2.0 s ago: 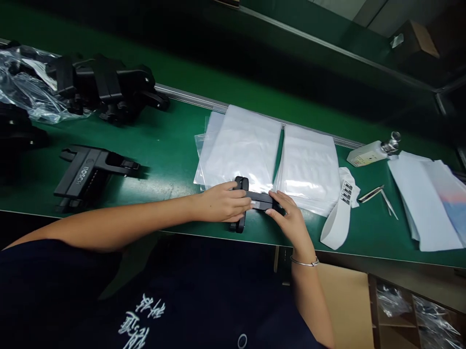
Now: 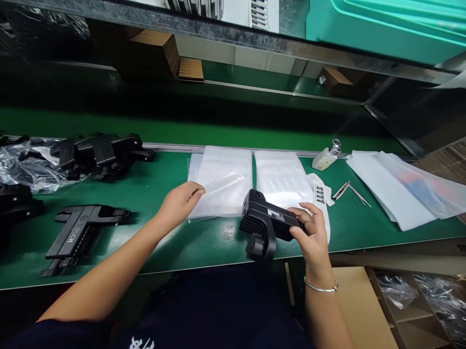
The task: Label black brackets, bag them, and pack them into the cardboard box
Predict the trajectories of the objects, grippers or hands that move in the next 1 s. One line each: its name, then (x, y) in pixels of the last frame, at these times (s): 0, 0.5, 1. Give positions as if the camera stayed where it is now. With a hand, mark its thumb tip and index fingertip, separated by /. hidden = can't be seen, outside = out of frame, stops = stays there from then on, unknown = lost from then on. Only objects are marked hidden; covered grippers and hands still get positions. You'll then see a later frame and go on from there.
black plastic bracket: (267, 221) (288, 239) (287, 244)
clear plastic bag: (218, 196) (232, 214) (236, 211)
left hand: (202, 190)/(203, 195) (225, 209)/(223, 216) (234, 211)/(239, 205)
right hand: (290, 224)/(299, 205) (301, 235)/(304, 208) (290, 236)/(296, 210)

